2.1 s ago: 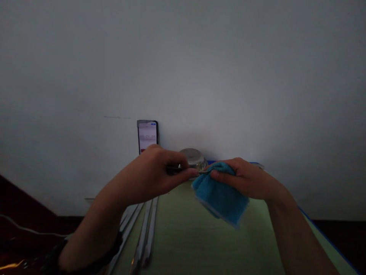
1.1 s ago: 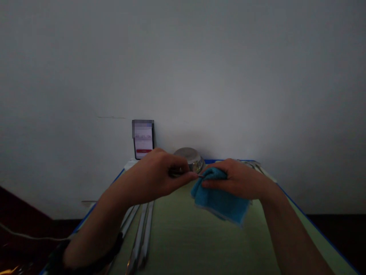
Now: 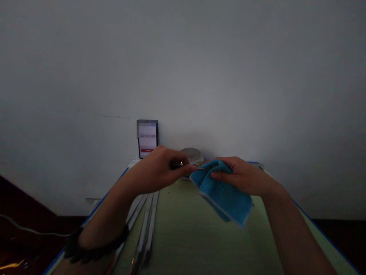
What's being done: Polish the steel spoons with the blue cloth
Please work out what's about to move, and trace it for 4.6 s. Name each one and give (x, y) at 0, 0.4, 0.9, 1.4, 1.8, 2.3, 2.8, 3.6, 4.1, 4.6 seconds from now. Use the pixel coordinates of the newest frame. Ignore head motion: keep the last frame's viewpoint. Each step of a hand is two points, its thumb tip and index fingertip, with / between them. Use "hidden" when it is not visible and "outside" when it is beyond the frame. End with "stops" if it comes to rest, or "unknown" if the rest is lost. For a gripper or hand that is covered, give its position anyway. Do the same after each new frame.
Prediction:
blue cloth: (224, 192) (219, 184) (221, 194) (216, 172) (217, 179) (217, 199) (220, 161) (216, 223) (220, 209) (223, 167)
steel spoon: (199, 168) (193, 162) (200, 169) (195, 155) (190, 160) (196, 176) (205, 157) hidden hidden (198, 160)
left hand: (196, 169)/(185, 177) (197, 164)/(186, 172) (198, 170)/(186, 178) (196, 158)/(188, 166) (197, 162)/(186, 170) (196, 175)/(184, 181) (205, 156)/(199, 167) (200, 180)/(183, 194) (202, 175)/(190, 187) (193, 167)/(190, 178)
right hand: (212, 176)/(205, 173) (209, 156)/(211, 163) (208, 178)/(206, 170) (214, 153)/(212, 154) (208, 164)/(211, 160) (207, 183)/(199, 180) (220, 143)/(217, 152) (199, 205)/(190, 193) (202, 190)/(195, 187) (223, 147)/(218, 146)

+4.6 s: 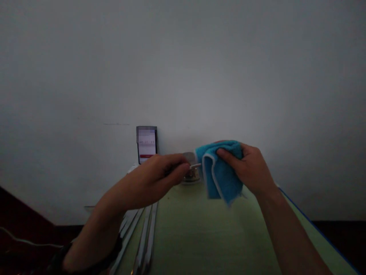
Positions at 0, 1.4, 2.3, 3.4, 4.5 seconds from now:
blue cloth: (220, 171) (211, 201) (213, 205) (214, 207) (218, 197)
steel spoon: (196, 165) (190, 166) hidden (198, 172) (188, 165)
left hand: (191, 173)/(188, 183) (178, 155)/(170, 163) (199, 157)/(198, 151) (197, 158)/(186, 176) (172, 142)/(163, 163)
right hand: (219, 152)/(215, 151) (195, 175)/(202, 186) (196, 179)/(198, 187) (200, 179)/(205, 185) (204, 176)/(209, 181)

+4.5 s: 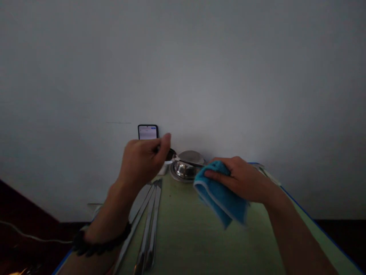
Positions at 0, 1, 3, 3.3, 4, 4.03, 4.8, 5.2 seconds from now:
blue cloth: (220, 195) (205, 192) (212, 158) (207, 152) (204, 190) (203, 196) (182, 157) (204, 137)
steel spoon: (190, 163) (179, 142) (204, 166) (196, 165) (177, 163) (177, 168) (161, 143) (188, 141)
left hand: (173, 140)/(165, 161) (183, 140)/(187, 150) (201, 174)/(198, 190) unknown
right hand: (206, 173)/(211, 179) (201, 165)/(203, 176) (216, 144)/(207, 149) (217, 143)/(211, 147) (195, 178)/(192, 180) (194, 182)/(191, 186) (176, 143)/(178, 145) (207, 124)/(205, 132)

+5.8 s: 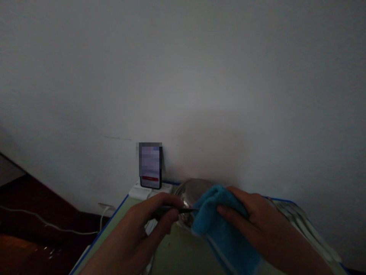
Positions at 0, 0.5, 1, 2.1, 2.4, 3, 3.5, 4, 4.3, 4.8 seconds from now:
blue cloth: (226, 231) (192, 219) outside (214, 205) (229, 214) outside (215, 201) (207, 218) (224, 197) (228, 212)
steel spoon: (190, 210) (158, 211) (158, 255) hidden hidden outside hidden hidden hidden (179, 250)
left hand: (178, 216)/(182, 207) (162, 217)/(164, 229) (158, 271)/(160, 274) (183, 243)/(182, 254) (200, 267)/(201, 263) outside (198, 260)/(199, 260) outside (184, 265)/outside (181, 267)/outside
right hand: (220, 207)/(215, 198) (189, 197)/(198, 189) outside/(189, 257) (208, 210)/(208, 189) (226, 192)/(206, 180) (200, 256)/(203, 256) (230, 197)/(225, 181) (216, 215)/(208, 201) (253, 198)/(230, 178) (240, 204)/(230, 181)

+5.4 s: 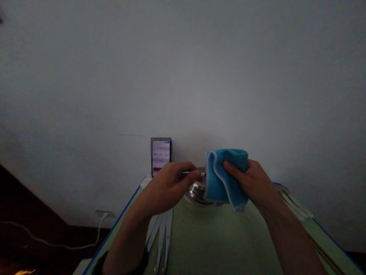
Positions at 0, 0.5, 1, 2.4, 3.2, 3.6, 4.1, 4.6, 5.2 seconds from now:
blue cloth: (226, 178) (230, 160) (224, 162) (228, 193) (231, 205) (233, 180) (227, 190) (226, 173) (229, 189)
steel spoon: (200, 173) (198, 172) (195, 171) (200, 180) (205, 174) (205, 166) (204, 173) (204, 165) (208, 171)
left hand: (202, 172)/(201, 184) (215, 181)/(214, 197) (201, 172)/(201, 184) (200, 179)/(196, 190) (200, 167)/(200, 167) (203, 169)/(196, 171) (201, 174)/(191, 187) (201, 169)/(192, 182) (203, 174)/(196, 186)
right hand: (223, 165)/(223, 171) (235, 155)/(233, 150) (227, 155)/(223, 150) (221, 179)/(218, 179) (225, 197)/(216, 188) (231, 164)/(228, 166) (223, 177)/(222, 178) (224, 163)/(218, 157) (223, 174)/(222, 172)

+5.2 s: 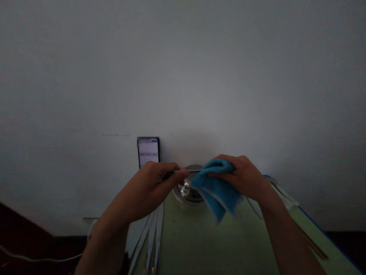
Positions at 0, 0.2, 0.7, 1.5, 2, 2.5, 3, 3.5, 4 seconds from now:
blue cloth: (217, 188) (216, 172) (224, 197) (212, 181) (222, 221) (223, 188) (218, 198) (222, 156) (211, 161)
steel spoon: (194, 170) (192, 165) (196, 178) (188, 166) (191, 169) (195, 172) (193, 177) (202, 176) (210, 175)
left hand: (188, 174)/(182, 188) (185, 167)/(183, 184) (193, 177)/(183, 192) (184, 170)/(176, 186) (200, 189)/(188, 202) (185, 172)/(178, 185) (186, 175)/(176, 190) (202, 166)/(201, 181) (210, 185)/(210, 188)
right hand: (210, 173)/(210, 171) (216, 159)/(212, 155) (214, 186)/(211, 185) (208, 167)/(203, 162) (206, 209)/(199, 203) (221, 176)/(209, 164) (209, 185)/(202, 183) (231, 145)/(223, 148) (219, 149)/(215, 147)

